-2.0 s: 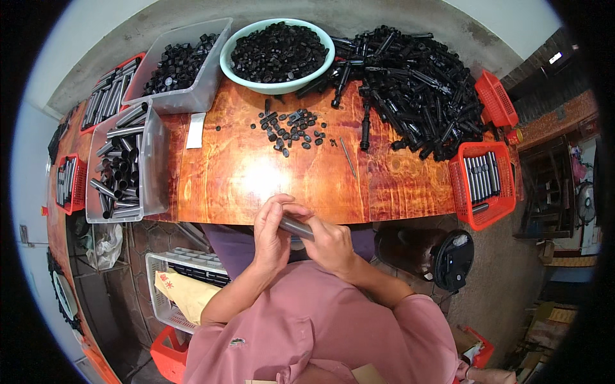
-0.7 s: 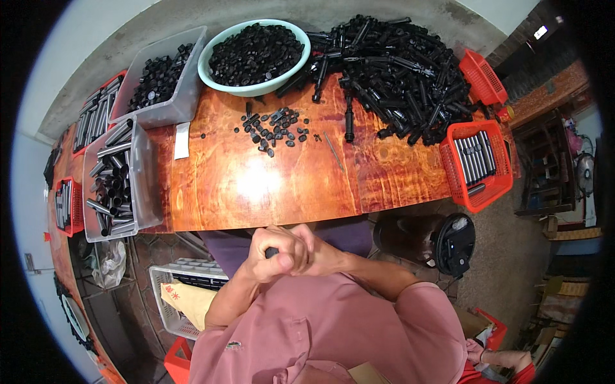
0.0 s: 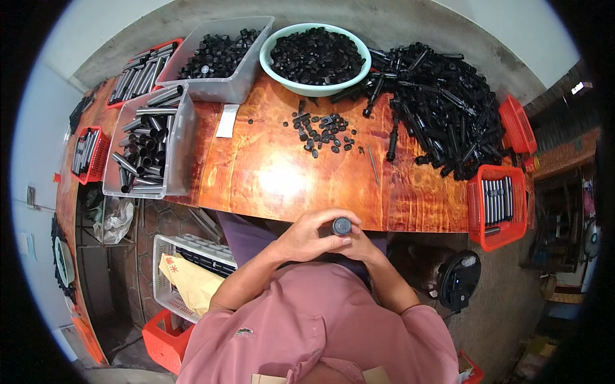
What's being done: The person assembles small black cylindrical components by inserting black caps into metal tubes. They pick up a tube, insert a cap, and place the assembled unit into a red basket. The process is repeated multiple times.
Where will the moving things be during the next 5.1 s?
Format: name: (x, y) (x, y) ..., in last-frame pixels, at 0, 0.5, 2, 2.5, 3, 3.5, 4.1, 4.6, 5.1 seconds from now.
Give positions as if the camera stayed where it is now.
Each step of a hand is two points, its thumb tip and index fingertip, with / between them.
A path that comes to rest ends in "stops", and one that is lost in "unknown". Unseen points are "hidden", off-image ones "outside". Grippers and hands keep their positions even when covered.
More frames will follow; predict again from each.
dark metal tube with black insert: (341, 228) (326, 218) hidden hidden hidden (311, 215) (283, 174) (297, 184) (295, 182)
left hand: (347, 241)/(357, 222) (340, 218)/(344, 200) (315, 207)/(307, 235) (325, 238)/(304, 261) (313, 226)/(315, 249) (292, 177)/(314, 183) (266, 152)/(280, 143) (273, 157)/(301, 151) (300, 162)/(304, 174)
right hand: (320, 249)/(318, 226) (320, 230)/(322, 217) (297, 236)/(302, 231) (295, 271)/(298, 264) (289, 256)/(292, 246) (302, 225)/(296, 243) (309, 351)/(295, 377) (317, 223)/(324, 198) (302, 183)/(301, 164)

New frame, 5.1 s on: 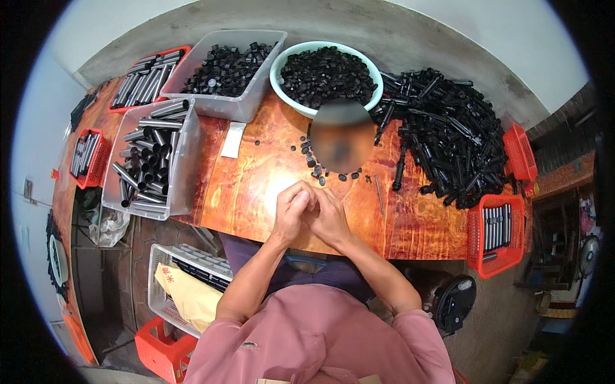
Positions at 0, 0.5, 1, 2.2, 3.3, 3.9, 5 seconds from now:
small black oval button: (322, 181) (322, 181) (322, 181) (322, 181) (322, 181) (326, 193) (319, 195)
left hand: (309, 193)/(312, 204) (320, 195)/(317, 209) (292, 195)/(297, 183) (289, 193)/(298, 183) (288, 194)/(299, 187) (289, 194)/(301, 188) (297, 200)/(306, 183)
right hand: (307, 210)/(308, 192) (311, 213)/(312, 197) (303, 231)/(310, 201) (344, 85)/(342, 78) (347, 197)/(349, 189) (329, 196)/(334, 187) (324, 201)/(326, 190)

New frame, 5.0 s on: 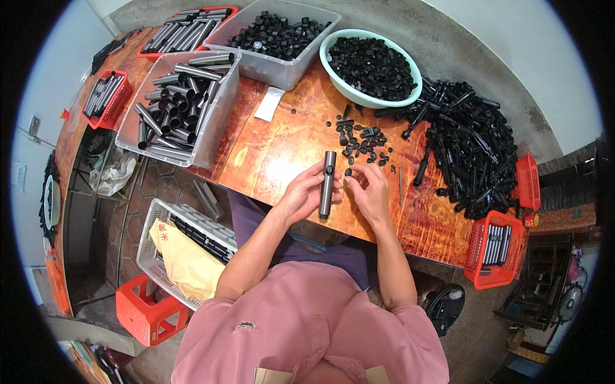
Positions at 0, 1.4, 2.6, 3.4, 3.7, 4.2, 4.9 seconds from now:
dark metal tube with black insert: (327, 184) (322, 191) (320, 191) (341, 185) (341, 189) (337, 191) (331, 198)
small black oval button: (348, 172) (332, 179) hidden hidden hidden hidden hidden
left hand: (323, 174)/(333, 160) (325, 170)/(334, 175) (321, 171)/(332, 171) (338, 197)/(348, 176) (339, 197)/(346, 182) (339, 200)/(341, 187) (338, 203)/(339, 193)
right hand: (348, 180)/(352, 170) (335, 182)/(338, 174) (343, 184)/(343, 180) (352, 187)/(351, 177) (354, 194)/(353, 182) (345, 176)/(347, 175) (334, 164)/(340, 173)

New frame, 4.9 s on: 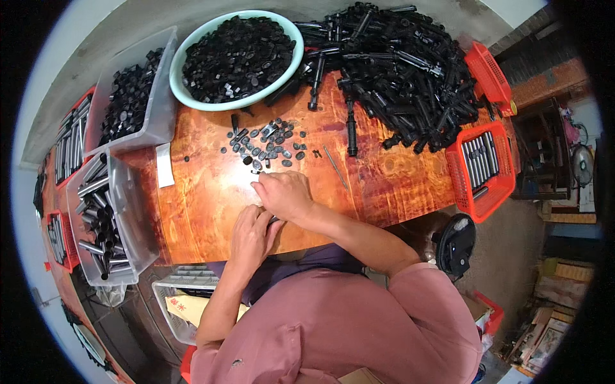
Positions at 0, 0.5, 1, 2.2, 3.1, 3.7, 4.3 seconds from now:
dark metal tube with black insert: (271, 221) (266, 226) (265, 215) (257, 217) (260, 223) (257, 223) (258, 200)
left hand: (280, 222)/(275, 213) (277, 223)/(272, 213) (279, 219)/(271, 207) (235, 200)/(255, 190) (259, 210)/(261, 196) (250, 205)/(261, 198) (272, 208)/(257, 189)
right hand: (255, 184)/(267, 187) (253, 185)/(264, 188) (253, 178)/(263, 179) (281, 197)/(286, 194) unknown

